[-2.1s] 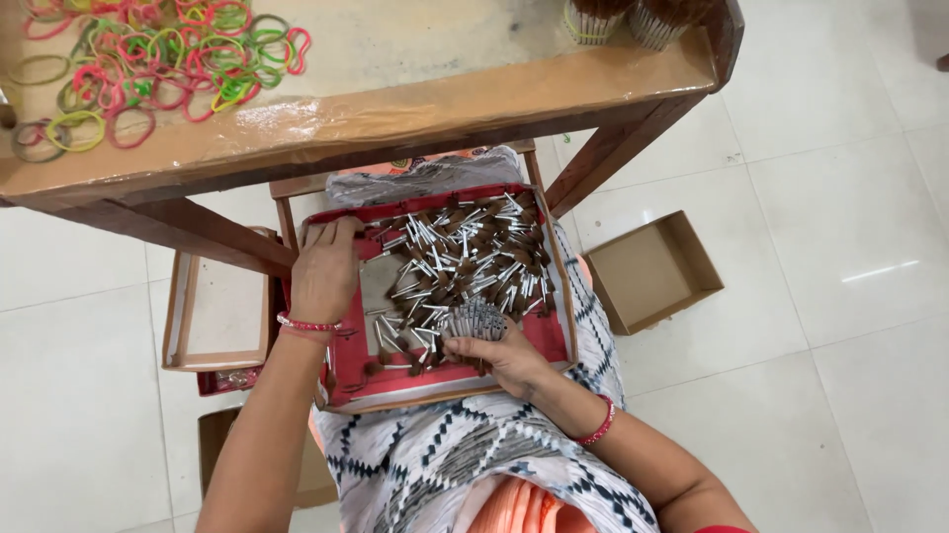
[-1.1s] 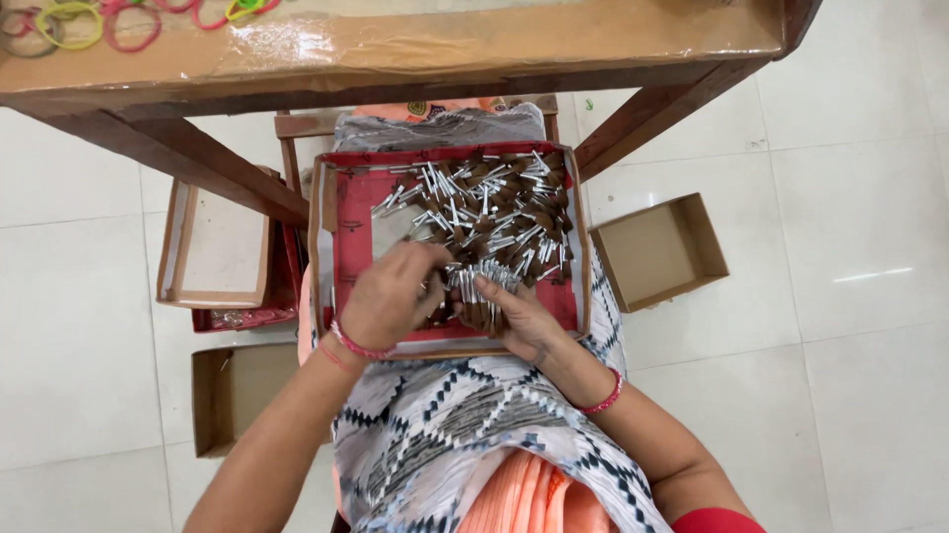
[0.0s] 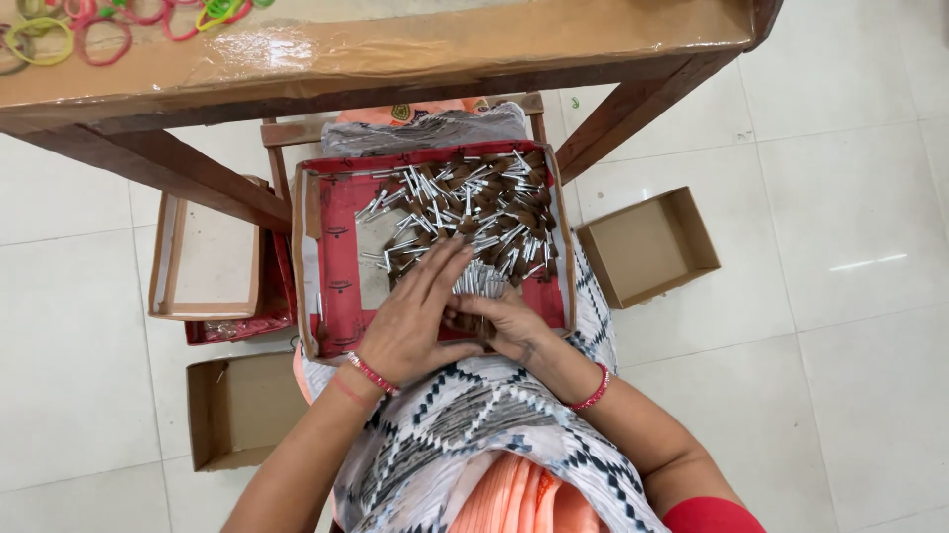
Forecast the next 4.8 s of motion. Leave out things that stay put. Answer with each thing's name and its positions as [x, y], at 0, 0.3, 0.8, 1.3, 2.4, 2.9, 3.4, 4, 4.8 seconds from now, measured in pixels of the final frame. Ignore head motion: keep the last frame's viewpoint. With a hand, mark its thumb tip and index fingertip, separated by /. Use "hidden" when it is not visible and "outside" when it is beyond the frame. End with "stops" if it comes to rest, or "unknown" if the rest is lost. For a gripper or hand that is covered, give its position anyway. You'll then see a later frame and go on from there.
bundle of brown brush heads with silver ferrules: [479, 286] [485, 292] [477, 288] [469, 294] [466, 283] [473, 301] [537, 264] [572, 239] [527, 247]
left hand: [476, 343]/[460, 247] [489, 339]/[496, 256] [331, 321]/[324, 314] [420, 329]/[420, 306] [419, 289]/[408, 281] [476, 349]/[483, 261] [468, 261]/[467, 240] [507, 263]/[501, 238] [508, 281]/[488, 236]
right hand: [460, 299]/[454, 278] [460, 309]/[451, 291] [459, 297]/[450, 293] [455, 301]/[447, 293] [455, 292]/[452, 277] [452, 317]/[444, 295] [516, 271]/[512, 261] [551, 239]/[543, 236] [509, 249]/[505, 240]

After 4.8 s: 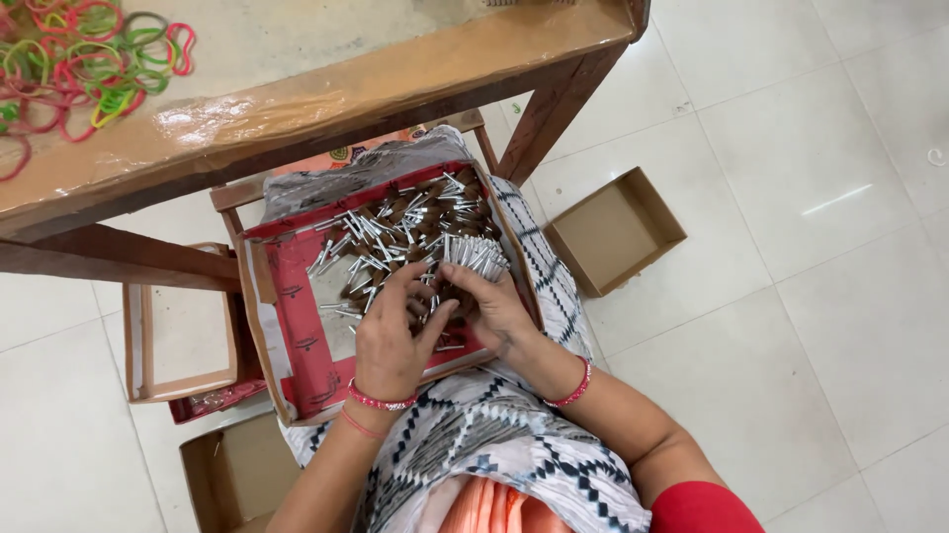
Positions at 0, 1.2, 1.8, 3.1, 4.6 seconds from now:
bundle of brown brush heads with silver ferrules: [472, 266] [455, 300] [450, 345] [460, 283] [449, 291]
left hand: [451, 305]/[422, 266] [463, 352]/[456, 255] [456, 366]/[475, 313] [428, 342]/[450, 308] [455, 336]/[427, 251]
right hand: [453, 272]/[450, 264] [438, 315]/[429, 291] [429, 347]/[416, 324] [448, 294]/[441, 288] [438, 309]/[432, 283]

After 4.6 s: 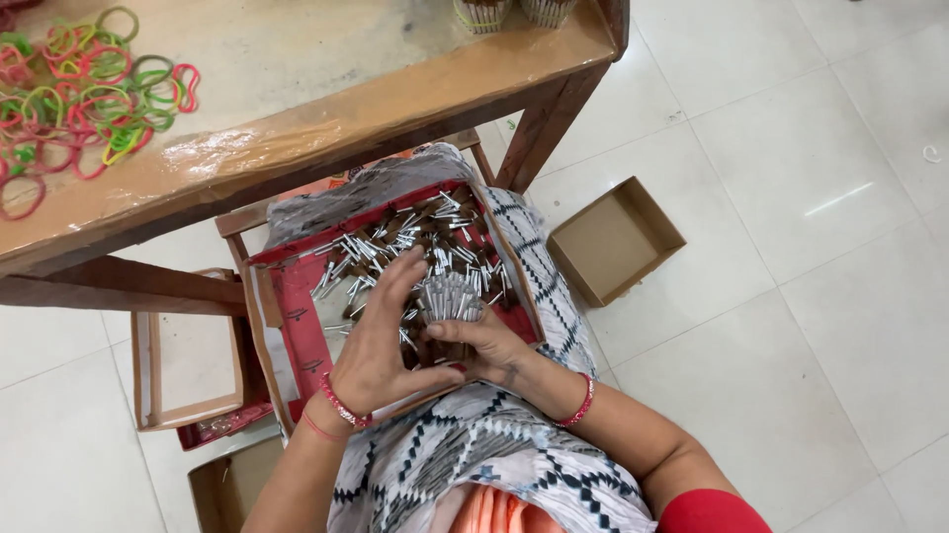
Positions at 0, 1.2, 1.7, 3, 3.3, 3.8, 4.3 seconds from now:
bundle of brown brush heads with silver ferrules: [448, 306] [454, 351] [480, 313] [446, 297] [442, 303] [436, 315] [449, 263]
left hand: [454, 352]/[423, 269] [465, 387]/[468, 323] [426, 252]/[428, 221] [435, 348]/[383, 256] [449, 357]/[418, 266] [440, 358]/[443, 280] [429, 319]/[406, 299]
right hand: [437, 325]/[430, 299] [434, 365]/[420, 344] [465, 327]/[459, 316] [432, 315]/[426, 284] [433, 321]/[423, 291] [418, 332]/[409, 300] [438, 258]/[426, 255]

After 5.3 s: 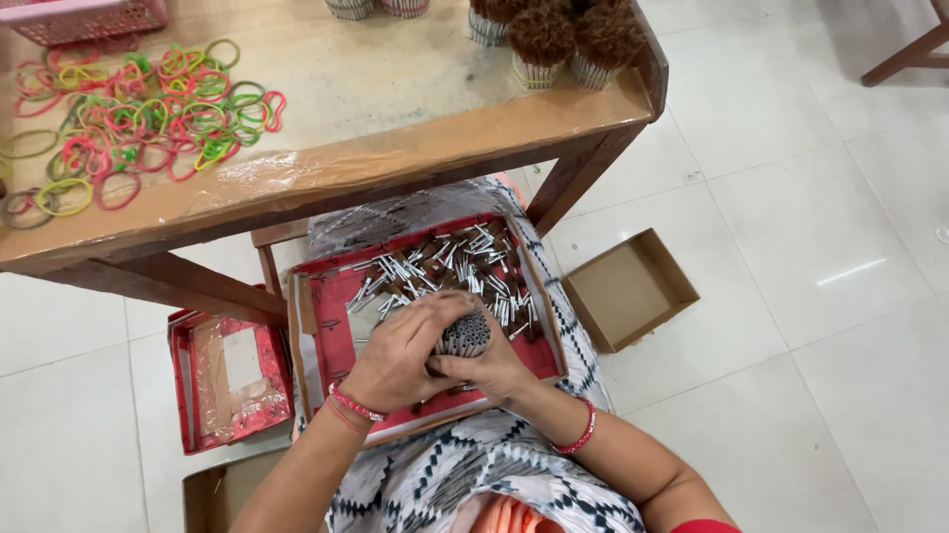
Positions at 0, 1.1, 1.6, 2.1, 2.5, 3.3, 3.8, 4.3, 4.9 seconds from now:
bundle of brown brush heads with silver ferrules: [464, 335] [464, 377] [463, 305] [491, 214] [512, 207] hidden hidden hidden [409, 339]
yellow-green rubber band: hidden hidden [245, 101] [403, 234] hidden hidden hidden [415, 368] [432, 342]
left hand: [460, 370]/[468, 305] [466, 393]/[474, 345] [249, 100]/[247, 89] [398, 235]/[405, 204] [397, 306]/[405, 283] [433, 356]/[444, 357] unknown
right hand: [439, 364]/[444, 302] [456, 368]/[445, 342] [437, 337]/[435, 309] [470, 234]/[472, 196] [490, 187]/[480, 212] unknown

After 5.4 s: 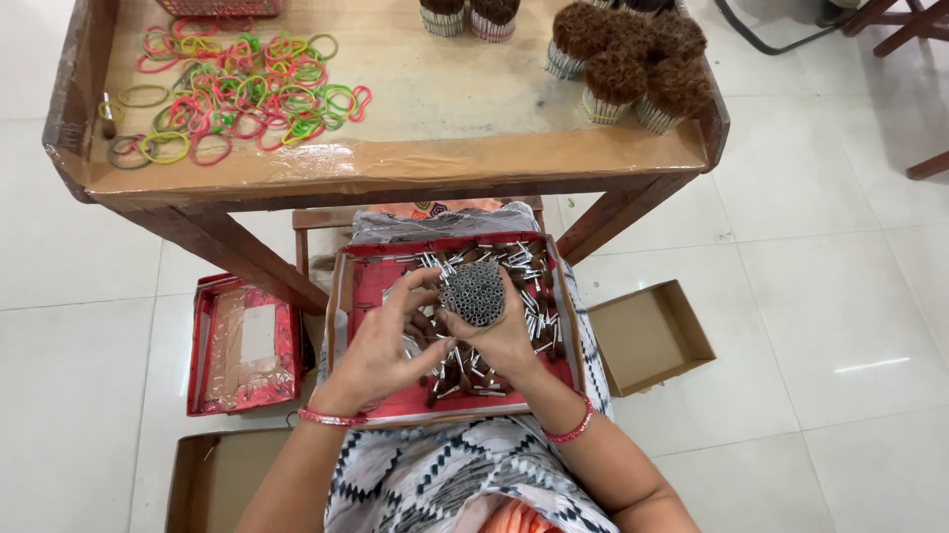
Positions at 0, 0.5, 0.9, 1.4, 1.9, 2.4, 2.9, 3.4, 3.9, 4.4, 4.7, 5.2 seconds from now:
bundle of brown brush heads with silver ferrules: [474, 295] [461, 305] [466, 323] [487, 274] [443, 107] [434, 104] [433, 101] [442, 106] [465, 103] [447, 91] [435, 86] [458, 77]
yellow-green rubber band: [476, 324] [465, 329] [469, 341] [488, 278] [438, 104] [437, 126] [434, 124] [438, 131] hidden hidden hidden hidden
left hand: [450, 340]/[429, 268] [440, 356]/[441, 270] [464, 362]/[477, 288] [481, 312]/[492, 253] [442, 151]/[435, 75] [428, 138]/[413, 93] [435, 141]/[415, 98] [463, 36]/outside [498, 88]/[475, 31] [477, 122]/[480, 46] [454, 107]/[459, 47] [489, 85]/[464, 17]
right hand: [442, 318]/[465, 273] [443, 341]/[445, 292] [449, 354]/[444, 307] [462, 296]/[451, 252] [448, 141]/[452, 94] [461, 135]/[448, 88] [456, 137]/[445, 85] [465, 137]/[470, 88] [528, 75]/[506, 86] [515, 98]/[507, 86] [498, 120]/[502, 98] [537, 123]/[525, 101]

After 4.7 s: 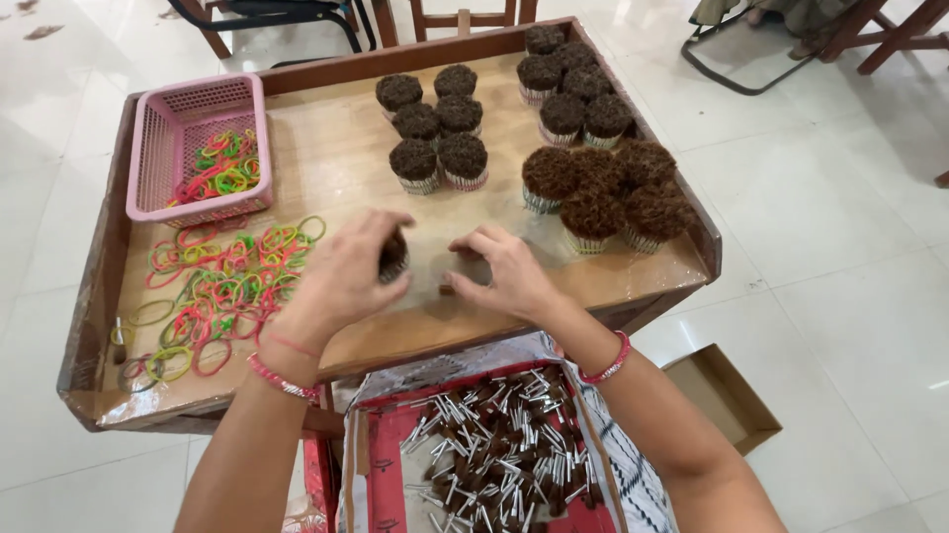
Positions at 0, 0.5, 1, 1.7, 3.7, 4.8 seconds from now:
bundle of brown brush heads with silver ferrules: [390, 256] [407, 246] [422, 242] [404, 223] [446, 248] [404, 243]
single brush head with silver ferrule: [449, 287] [486, 266] [511, 251] [501, 244] [497, 247] [469, 261]
left hand: [408, 278]/[401, 223] [436, 252]/[398, 199] [435, 265]/[411, 212] [424, 259]/[399, 208] [460, 273]/[442, 219] [423, 263]/[409, 222]
right hand: [457, 272]/[457, 251] [499, 263]/[480, 247] [519, 237]/[517, 235] [517, 238]/[517, 237] [512, 242]/[512, 239] [477, 259]/[475, 245]

